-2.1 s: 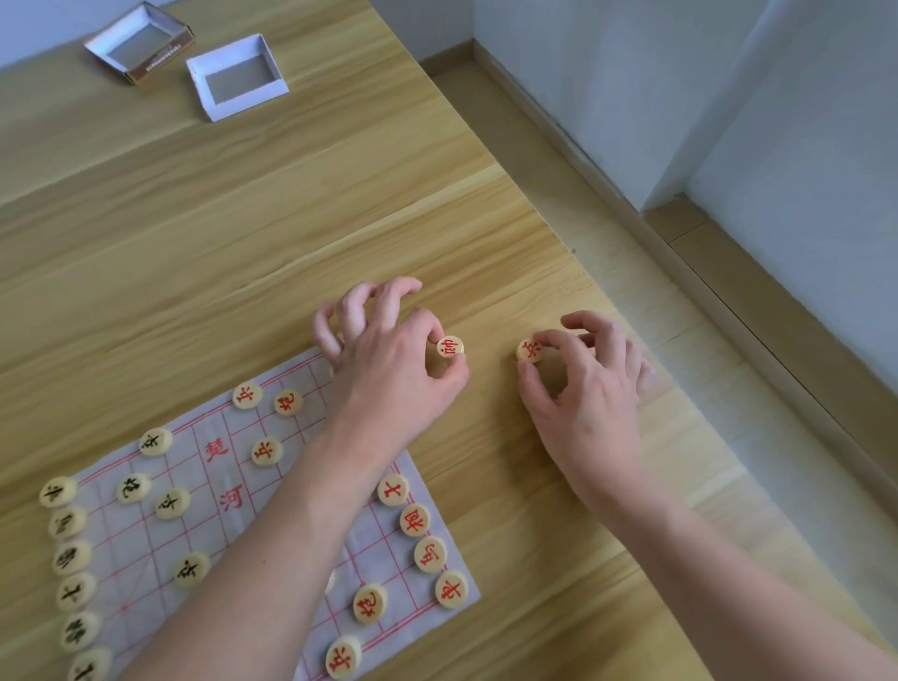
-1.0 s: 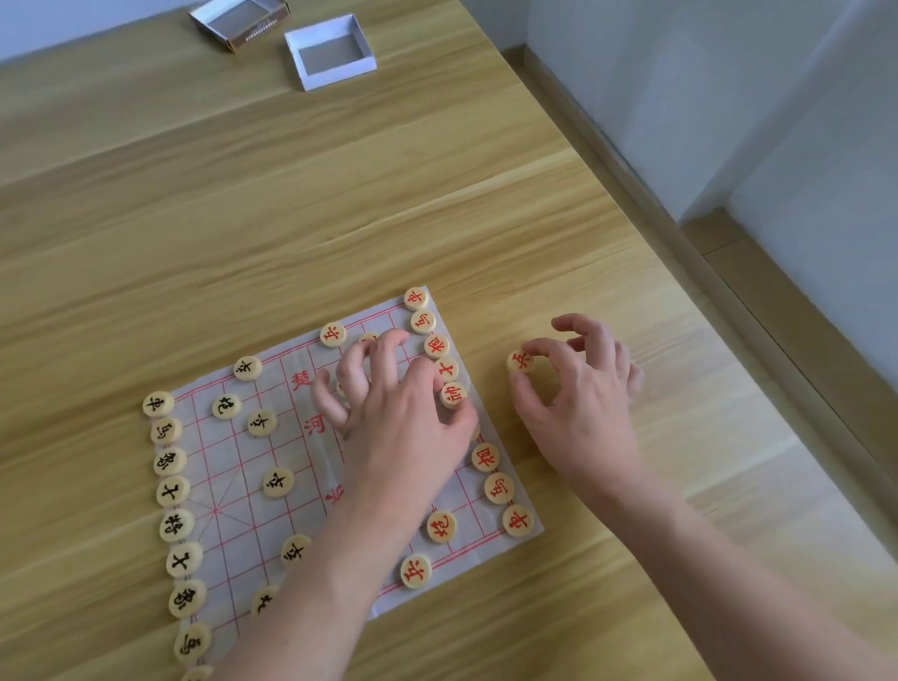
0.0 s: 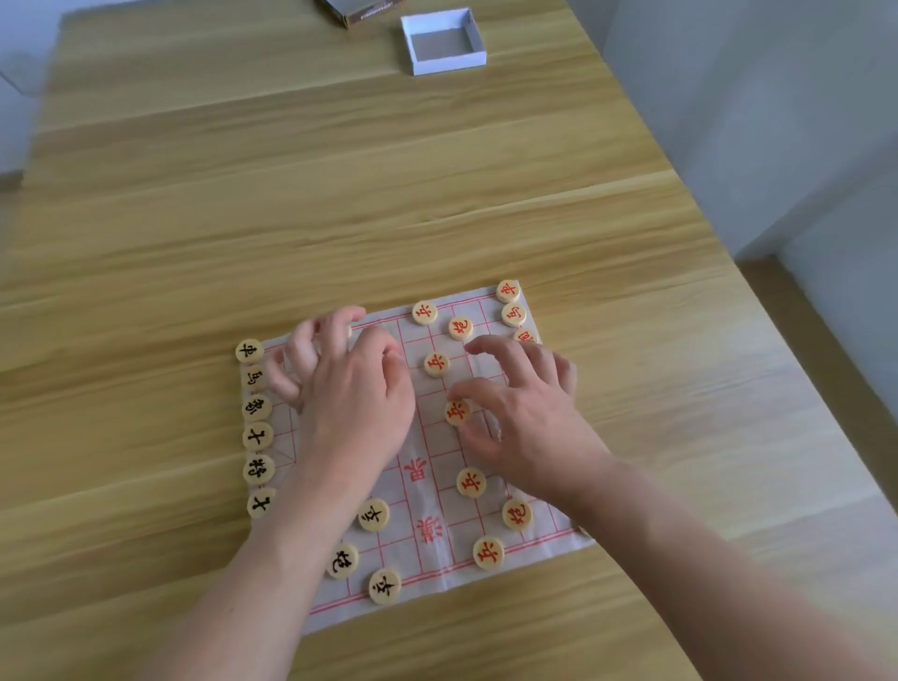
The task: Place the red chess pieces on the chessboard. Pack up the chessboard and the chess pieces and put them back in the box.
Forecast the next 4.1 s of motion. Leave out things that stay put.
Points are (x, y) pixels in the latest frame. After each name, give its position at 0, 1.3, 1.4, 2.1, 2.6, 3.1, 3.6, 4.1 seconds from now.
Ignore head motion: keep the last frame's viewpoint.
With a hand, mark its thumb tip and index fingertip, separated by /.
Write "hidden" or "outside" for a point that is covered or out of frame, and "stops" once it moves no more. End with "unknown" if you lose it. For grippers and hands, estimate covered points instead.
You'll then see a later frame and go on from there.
left hand: (382, 359)/(394, 367) (357, 369)/(366, 349) (362, 393)/(374, 373) (282, 554)/(330, 496) outside/(152, 602) outside outside outside
right hand: (464, 424)/(453, 405) (492, 469)/(509, 388) (504, 489)/(523, 404) outside outside unknown

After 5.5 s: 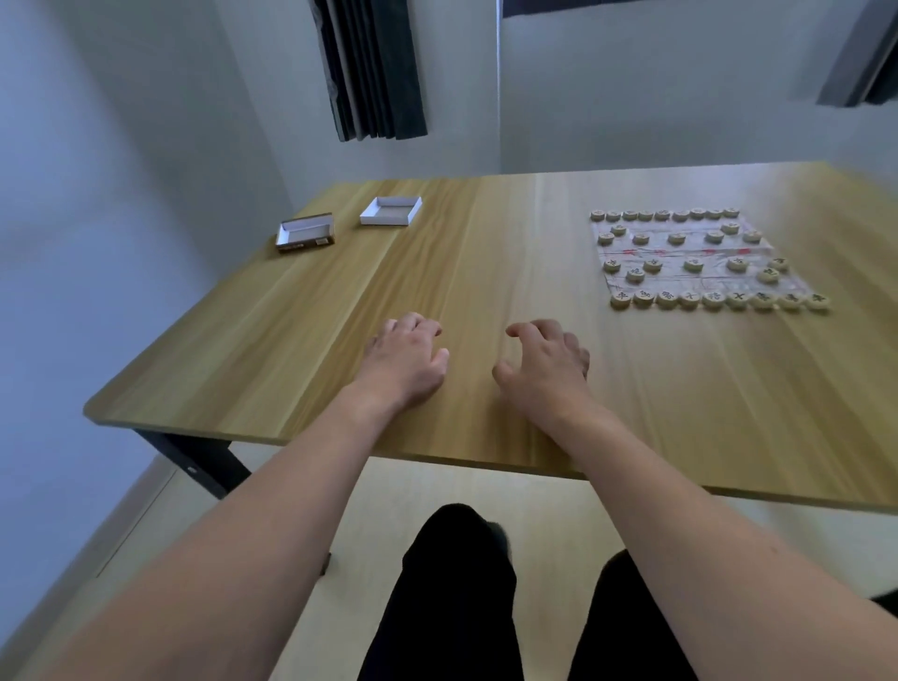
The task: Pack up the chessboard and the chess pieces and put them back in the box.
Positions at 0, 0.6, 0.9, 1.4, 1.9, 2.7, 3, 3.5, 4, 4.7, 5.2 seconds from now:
brown printed chess box lid: (305, 233) (305, 233) (305, 233) (305, 233) (308, 234) (296, 210) (328, 214) (354, 209) (341, 216) (360, 224) (359, 227)
white cardboard box base: (391, 211) (391, 211) (391, 211) (391, 211) (391, 211) (357, 228) (355, 230) (348, 229) (360, 236) (359, 243) (355, 242)
left hand: (445, 344)/(437, 322) (355, 305)/(347, 290) (351, 280)/(339, 264) (328, 252)/(314, 231) (325, 240)/(328, 237) (255, 200)/(262, 193) (289, 217)/(304, 201) (318, 194)/(322, 197) (300, 208)/(303, 220) (318, 225)/(321, 239) (336, 242)/(343, 213)
right hand: (501, 357)/(508, 323) (403, 297)/(408, 275) (385, 268)/(390, 252) (373, 231)/(380, 211) (377, 227)/(383, 215) (371, 224)/(362, 217) (377, 199)/(367, 208) (371, 180)/(363, 200) (381, 213)/(386, 206) (379, 221)/(391, 204) (372, 228)/(367, 214)

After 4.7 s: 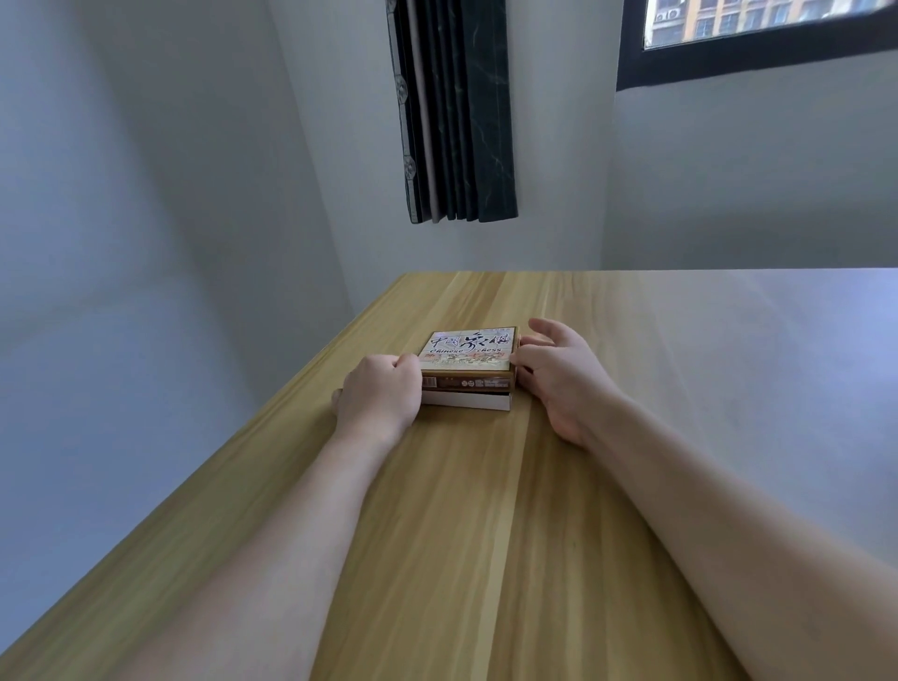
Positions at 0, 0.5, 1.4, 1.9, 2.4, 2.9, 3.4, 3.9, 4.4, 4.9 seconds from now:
brown printed chess box lid: (467, 355) (467, 362) (470, 311) (476, 298) (479, 303) (467, 313) (458, 379) (463, 371) (426, 338) (400, 325)
white cardboard box base: (467, 393) (463, 395) (475, 346) (477, 351) (478, 356) (470, 355) (457, 393) (462, 386) (427, 349) (401, 335)
left hand: (399, 361)/(402, 391) (429, 395)/(444, 340) (427, 322)/(431, 304) (419, 286)/(446, 288) (421, 292)/(443, 309) (402, 303)/(427, 317) (406, 372)/(427, 370) (416, 368)/(432, 353) (393, 339)/(398, 324) (367, 322)/(365, 308)
right hand: (511, 358)/(526, 323) (508, 379)/(489, 344) (519, 316)/(497, 312) (530, 289)/(499, 311) (518, 309)/(510, 299) (503, 323)/(497, 311) (461, 418)/(462, 398) (459, 401)/(489, 343) (424, 364)/(451, 323) (404, 339)/(426, 301)

